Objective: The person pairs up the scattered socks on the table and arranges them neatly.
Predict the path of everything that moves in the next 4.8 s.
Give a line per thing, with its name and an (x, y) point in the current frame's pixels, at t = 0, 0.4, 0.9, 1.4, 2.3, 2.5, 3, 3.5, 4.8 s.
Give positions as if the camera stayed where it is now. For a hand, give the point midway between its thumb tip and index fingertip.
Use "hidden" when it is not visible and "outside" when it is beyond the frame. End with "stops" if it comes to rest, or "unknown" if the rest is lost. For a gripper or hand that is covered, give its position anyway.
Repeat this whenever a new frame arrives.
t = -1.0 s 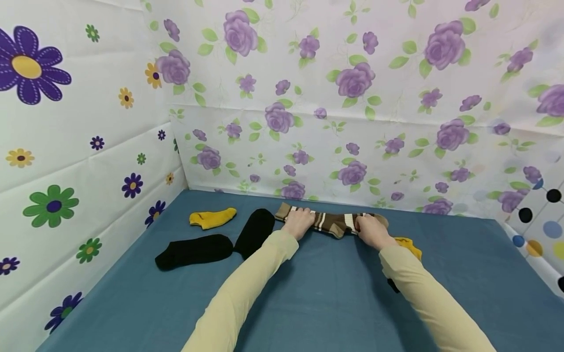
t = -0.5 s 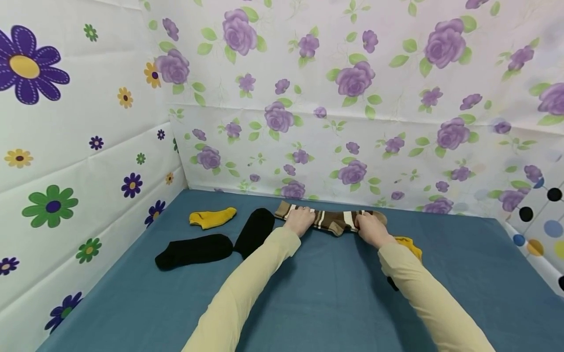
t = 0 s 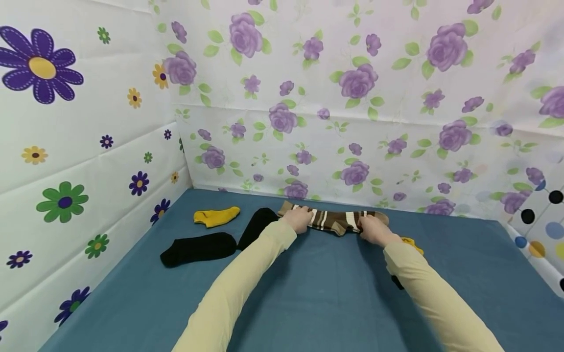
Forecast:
left hand: (305, 218) (299, 211) (288, 207) (271, 214) (249, 222) (247, 225) (242, 236) (243, 242) (249, 242)
right hand: (354, 228) (359, 213) (354, 211) (336, 216) (308, 234) (301, 239) (283, 237) (276, 229) (273, 239)

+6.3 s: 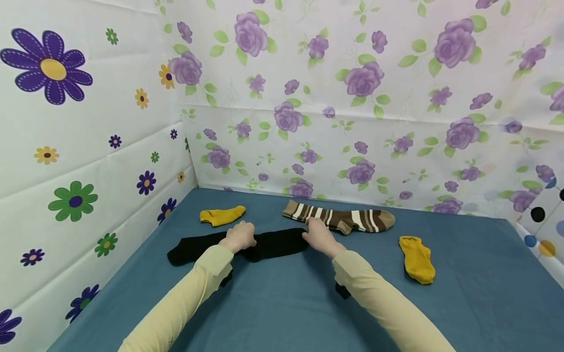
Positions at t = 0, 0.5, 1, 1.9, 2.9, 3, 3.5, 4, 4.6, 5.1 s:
black ankle sock: (276, 243) (277, 243) (281, 243) (303, 243) (332, 249) (333, 250) (337, 252) stops
left hand: (251, 241) (253, 236) (260, 229) (282, 227) (307, 232) (309, 234) (311, 237) (311, 238) (310, 238) (307, 235)
right hand: (300, 227) (300, 234) (304, 235) (329, 235) (354, 241) (356, 242) (361, 245) (362, 248) (361, 249) (361, 241)

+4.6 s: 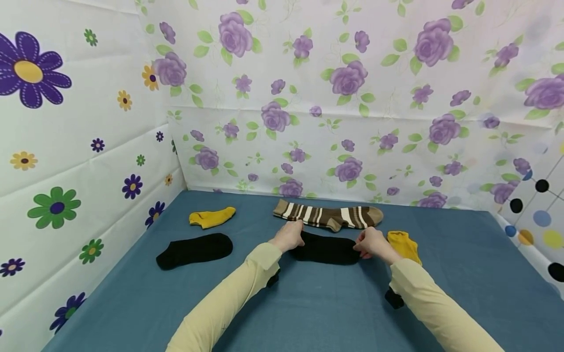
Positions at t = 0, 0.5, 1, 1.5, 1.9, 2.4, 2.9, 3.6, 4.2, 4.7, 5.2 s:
left hand: (300, 236) (297, 234) (284, 230) (269, 231) (256, 228) (236, 226) (221, 230) (198, 234) (178, 240) (175, 244) (173, 248)
right hand: (350, 246) (350, 238) (336, 230) (322, 229) (306, 230) (284, 231) (262, 238) (235, 240) (229, 239) stops

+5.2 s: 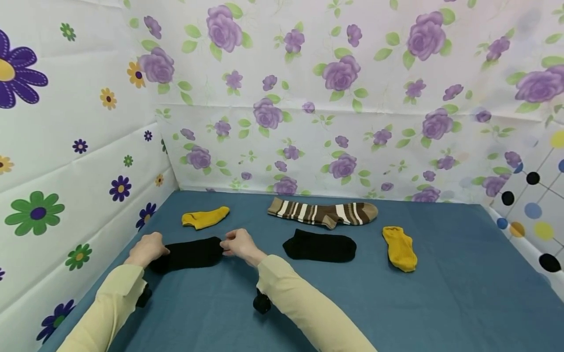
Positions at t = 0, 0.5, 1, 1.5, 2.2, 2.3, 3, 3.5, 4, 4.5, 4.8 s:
black ankle sock: (189, 254) (194, 257) (197, 256) (215, 250) (237, 243) (241, 242) (267, 234) (283, 233) (303, 236) (317, 241) (321, 243)
right hand: (222, 238) (222, 245) (227, 245) (240, 239) (262, 231) (265, 230) (289, 223) (305, 222) (323, 225) (339, 229) (343, 232)

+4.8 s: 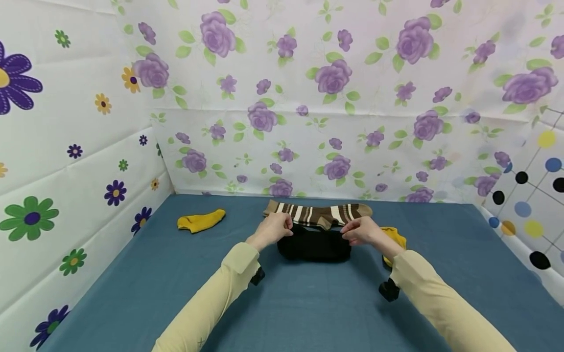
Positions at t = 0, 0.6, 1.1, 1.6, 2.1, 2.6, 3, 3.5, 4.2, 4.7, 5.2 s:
left hand: (288, 230) (287, 233) (294, 240) (297, 253) (296, 248) (300, 248) (310, 245) (323, 246) (340, 249) (355, 249) (373, 255)
right hand: (338, 233) (342, 238) (333, 238) (328, 252) (328, 249) (330, 244) (348, 233) (361, 234) (379, 237) (389, 238) (398, 243)

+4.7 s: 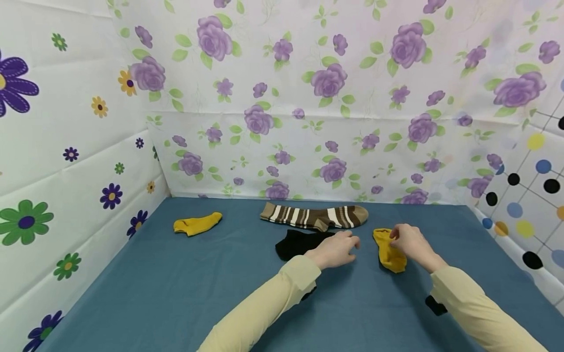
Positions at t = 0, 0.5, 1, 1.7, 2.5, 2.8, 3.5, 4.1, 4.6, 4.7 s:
yellow ankle sock: (389, 251) (389, 250) (389, 250) (390, 255) (391, 254) (390, 256) (386, 256) (379, 254) (365, 253) (363, 253)
left hand: (352, 251) (369, 256) (378, 267) (367, 242) (366, 235) (364, 237) (359, 238) (352, 235) (341, 236) (338, 237)
right hand: (385, 240) (393, 245) (394, 248) (394, 251) (392, 262) (392, 262) (396, 253) (386, 248) (373, 245) (370, 245)

